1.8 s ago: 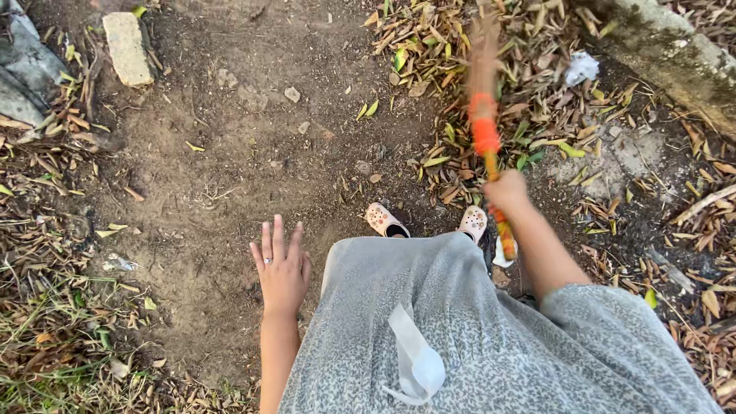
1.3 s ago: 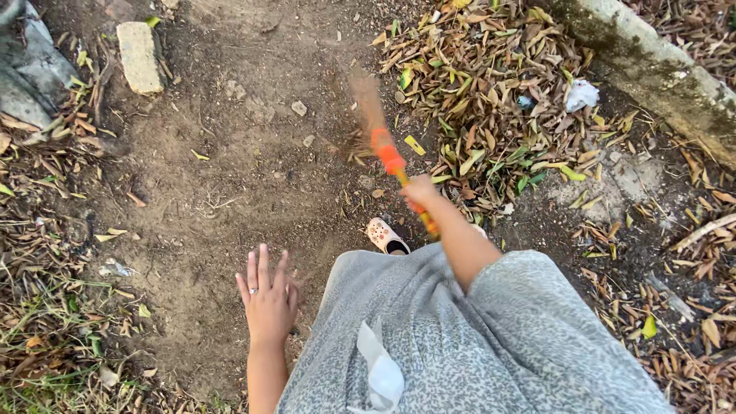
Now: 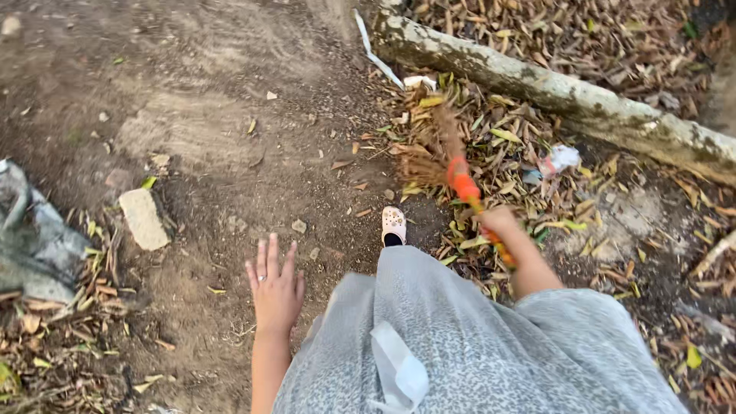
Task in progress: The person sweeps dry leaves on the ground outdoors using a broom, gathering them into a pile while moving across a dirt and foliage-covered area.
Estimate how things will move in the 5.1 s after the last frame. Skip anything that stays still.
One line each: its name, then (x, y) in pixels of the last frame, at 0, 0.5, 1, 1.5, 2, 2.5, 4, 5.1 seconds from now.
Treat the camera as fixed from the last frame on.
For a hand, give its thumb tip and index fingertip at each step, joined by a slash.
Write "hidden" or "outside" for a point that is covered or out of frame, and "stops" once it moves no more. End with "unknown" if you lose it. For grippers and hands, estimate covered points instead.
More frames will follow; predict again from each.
stick broom with orange collar and patterned handle: (465, 186) (465, 168) (396, 119) (434, 140) (311, 82) (411, 126) (240, 167) (339, 350)
left hand: (299, 274)/(294, 243) (306, 176)/(315, 148) (257, 67)/(273, 39) (279, 49)/(300, 24) (251, 47)/(269, 21) (236, 46)/(254, 22) (139, 112)/(169, 97) (247, 137)/(277, 134)
right hand: (473, 218)/(480, 224) (470, 223)/(470, 231) (390, 153)/(394, 161) (424, 184)/(421, 189) (318, 115)/(319, 123) (398, 172)/(394, 176) (243, 188)/(243, 198) (294, 353)/(293, 351)

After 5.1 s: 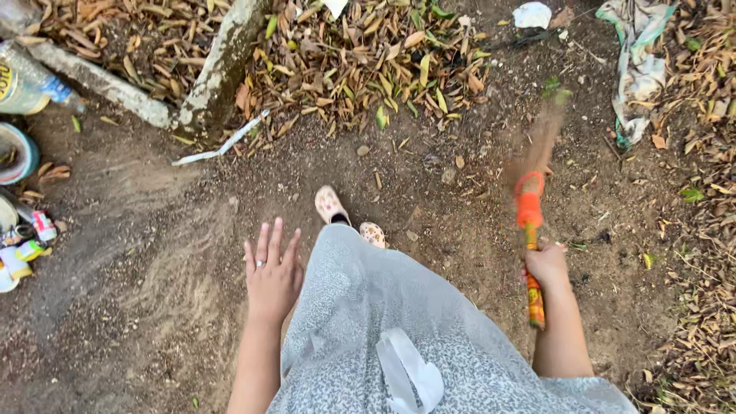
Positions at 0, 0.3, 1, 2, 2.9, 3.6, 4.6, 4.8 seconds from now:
stick broom with orange collar and patterned handle: (529, 209) (482, 134) (466, 68) outside (479, 163) (363, 344) outside outside
left hand: (295, 263)/(296, 231) (258, 204)/(258, 170) (261, 64)/(272, 36) (332, 10)/outside (360, 40)/outside (375, 211)/(419, 188) outside outside
right hand: (525, 256)/(522, 257) (467, 158)/(469, 158) (471, 127)/(475, 116) (570, 64)/(565, 57) (437, 201)/(436, 198) (311, 345)/(315, 338) outside outside

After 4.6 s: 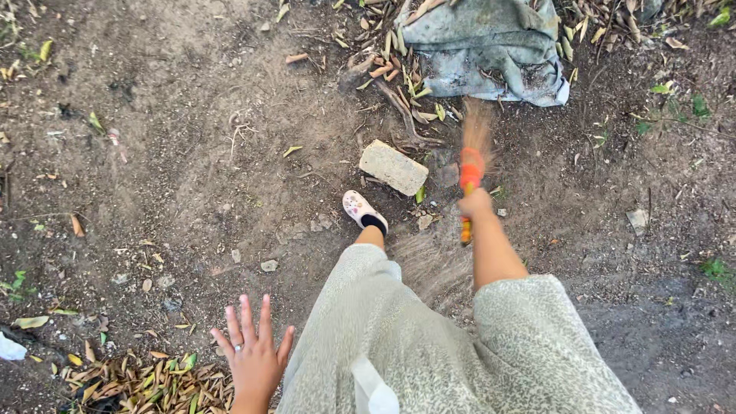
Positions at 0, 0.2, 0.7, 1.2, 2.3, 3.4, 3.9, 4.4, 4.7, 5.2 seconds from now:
stick broom with orange collar and patterned handle: (470, 176) (423, 173) (440, 109) (447, 58) (436, 98) (444, 62) (435, 94) (479, 3) (447, 39) (474, 5)
left hand: (292, 331)/(266, 299) (318, 267)/(293, 238) (311, 176)/(290, 145) (347, 237)/(314, 212) (365, 228)/(336, 202) (346, 218)/(317, 191) (362, 249)/(327, 229) (364, 201)/(330, 185) (387, 185)/(356, 165) (392, 198)/(361, 182)
right hand: (460, 201)/(471, 197) (436, 214)/(440, 210) (445, 149)/(448, 143) (487, 103)/(479, 87) (470, 131)/(468, 131) (486, 105)/(474, 101) (474, 111)/(472, 112) (501, 34)/(503, 34) (500, 61)/(490, 59) (496, 31)/(499, 25)

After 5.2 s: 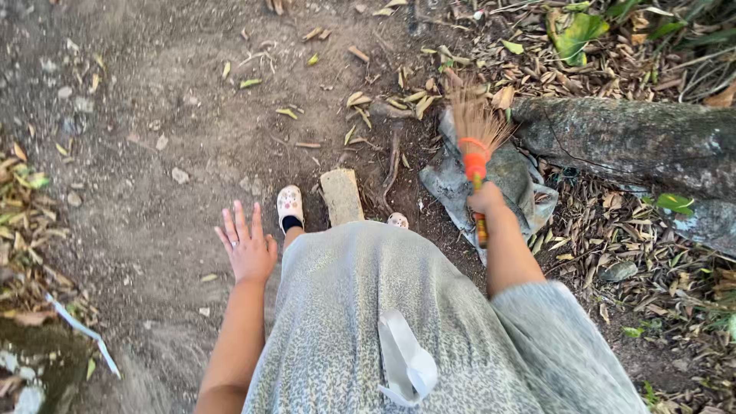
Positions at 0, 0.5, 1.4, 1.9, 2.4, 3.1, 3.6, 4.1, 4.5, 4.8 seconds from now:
stick broom with orange collar and patterned handle: (475, 166) (415, 179) (332, 118) (299, 85) (504, 62) (553, 21) outside outside outside outside
left hand: (270, 238)/(256, 206) (224, 245)/(205, 212) (141, 215)/(120, 182) (148, 165)/(129, 126) (301, 81)/(296, 39) (343, 42)/outside (355, 40)/(347, 0) (380, 3)/outside outside outside
right hand: (470, 199)/(478, 195) (435, 236)/(430, 224) (326, 159)/(329, 161) (319, 145)/(320, 129) (499, 85)/(501, 94) (542, 51)/(541, 56) (638, 24)/(627, 25) outside outside outside

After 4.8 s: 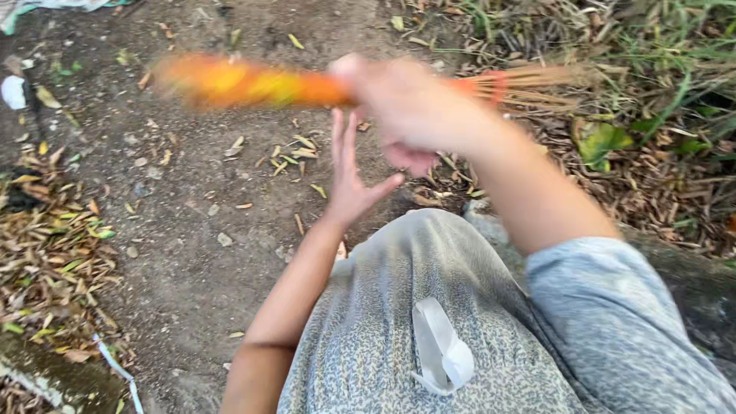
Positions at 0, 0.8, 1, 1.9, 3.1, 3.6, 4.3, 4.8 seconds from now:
stick broom with orange collar and patterned handle: (458, 90) (301, 180) (391, 175) (520, 152) (507, 131) (576, 133) (562, 137) (443, 139)
left hand: (382, 171)/(335, 118) (336, 200)/(328, 199) (414, 209)/(410, 201) (576, 223)/(574, 214) (512, 201)/(509, 193) (595, 202)/(599, 196) (611, 192)/(606, 190) (498, 196)/(493, 190)
right hand: (357, 68)/(366, 119) (361, 246)/(353, 219) (455, 261)/(458, 239) (603, 240)/(610, 246) (526, 191)/(531, 192) (601, 198)/(605, 202) (614, 200)/(624, 204) (520, 190)/(520, 187)

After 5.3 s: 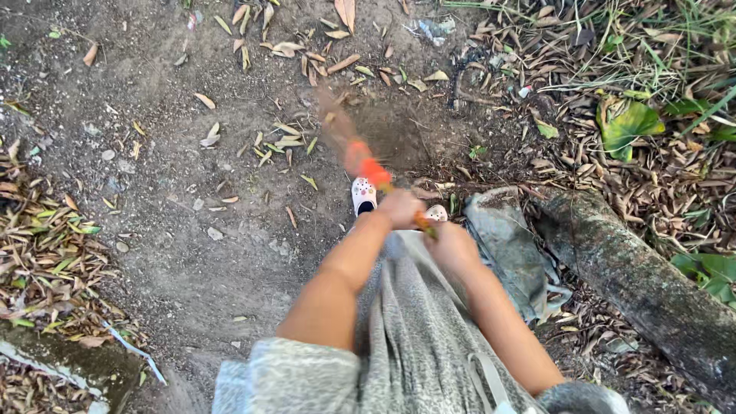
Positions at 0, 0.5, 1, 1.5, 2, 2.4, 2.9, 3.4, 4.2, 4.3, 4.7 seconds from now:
stick broom with orange collar and patterned handle: (373, 171) (455, 102) (335, 110) (609, 29) (576, 23) (519, 29) outside outside outside outside outside
left hand: (417, 225)/(411, 218) (503, 162)/(492, 161) (398, 160)/(389, 157) (636, 93)/(635, 89) (661, 104)/(657, 94) (534, 99)/(534, 96) (646, 32)/(632, 33) (448, 44)/(446, 40) outside outside outside
right hand: (425, 239)/(428, 232) (491, 191)/(503, 187) (406, 166)/(409, 153) (653, 100)/(658, 114) (715, 108)/(712, 83) (561, 88)/(560, 78) (676, 22)/(683, 4) (476, 5)/outside outside outside outside

